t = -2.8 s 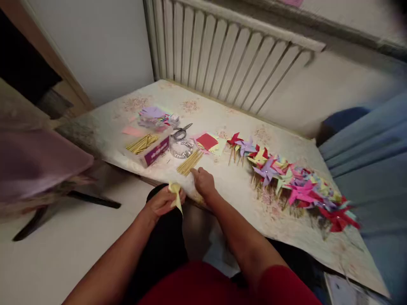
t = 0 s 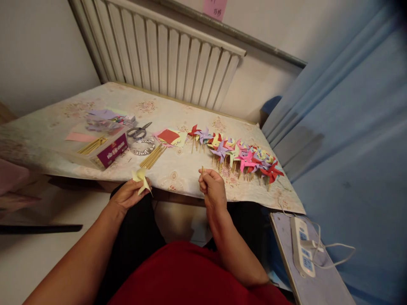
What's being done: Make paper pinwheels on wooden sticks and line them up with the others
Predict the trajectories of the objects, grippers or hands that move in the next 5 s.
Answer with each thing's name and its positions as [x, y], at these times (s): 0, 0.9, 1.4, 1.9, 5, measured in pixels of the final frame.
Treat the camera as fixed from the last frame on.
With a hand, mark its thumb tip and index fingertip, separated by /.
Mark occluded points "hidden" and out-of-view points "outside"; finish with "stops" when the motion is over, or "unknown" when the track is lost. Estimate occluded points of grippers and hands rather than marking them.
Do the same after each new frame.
right hand: [202, 172]/[201, 172] [202, 171]/[202, 177] [202, 174]/[201, 175] [203, 173]/[203, 174] [204, 174]/[205, 179]

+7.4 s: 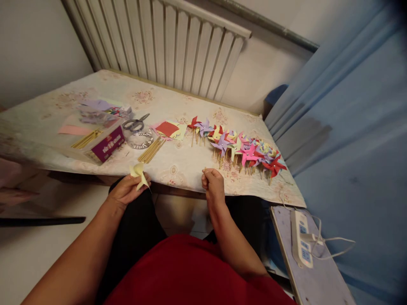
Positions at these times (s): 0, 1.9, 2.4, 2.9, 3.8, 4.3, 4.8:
yellow paper pinwheel head: hidden hidden hidden [139, 173] [139, 174] [141, 174] [159, 165]
thin wooden stick: [205, 179] [206, 182] [206, 182] [207, 183] [206, 183] [207, 182] [204, 167]
right hand: [205, 171]/[205, 173] [205, 172]/[206, 173] [204, 171]/[205, 173] [205, 171]/[206, 174] [205, 172]/[206, 173] [205, 171]/[206, 174] [203, 161]/[204, 163]

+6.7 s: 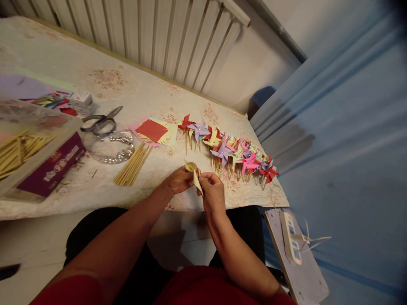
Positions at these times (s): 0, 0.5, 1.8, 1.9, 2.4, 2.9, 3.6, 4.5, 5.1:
yellow paper pinwheel head: [194, 173] [194, 173] [194, 173] [194, 173] [194, 172] [194, 171] [194, 170] [191, 173] [186, 159]
thin wooden stick: [203, 190] hidden hidden hidden hidden hidden hidden hidden [195, 174]
left hand: [197, 174]/[195, 175] [198, 175]/[195, 174] [198, 174]/[196, 174] [198, 174]/[196, 174] [198, 174]/[196, 174] [199, 175]/[196, 174] [199, 173]/[198, 173] [196, 172]/[192, 172] [190, 159]/[186, 154]

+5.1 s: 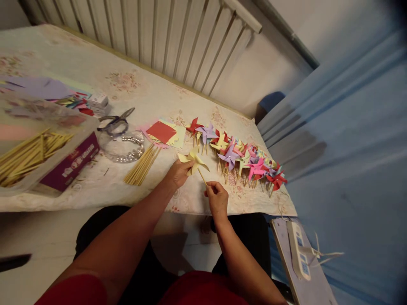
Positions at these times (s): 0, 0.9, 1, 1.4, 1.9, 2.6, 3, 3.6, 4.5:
left hand: [198, 162]/[195, 157] [195, 159]/[194, 158] [195, 160]/[195, 159] [196, 166]/[193, 165] [191, 163]/[188, 158] [179, 157]/[181, 146] [181, 162]/[186, 159] [184, 162]/[185, 162] [185, 164]/[187, 162]

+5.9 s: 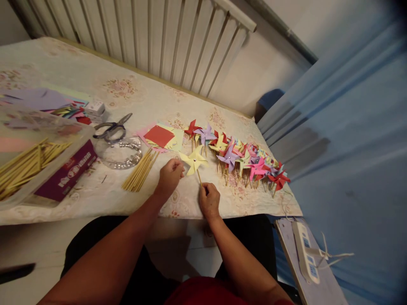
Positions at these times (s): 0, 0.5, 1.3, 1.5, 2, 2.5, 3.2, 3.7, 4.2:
yellow paper pinwheel head: [194, 159] [194, 159] [193, 159] [193, 161] [187, 164] [188, 163] [194, 159] stops
left hand: [183, 165]/[182, 167] [197, 176]/[194, 170] [196, 176]/[194, 172] [185, 169]/[182, 168] [171, 153]/[172, 151] [177, 154]/[176, 157] [191, 171]/[188, 171] [195, 173]/[193, 175] [197, 174]/[196, 177]

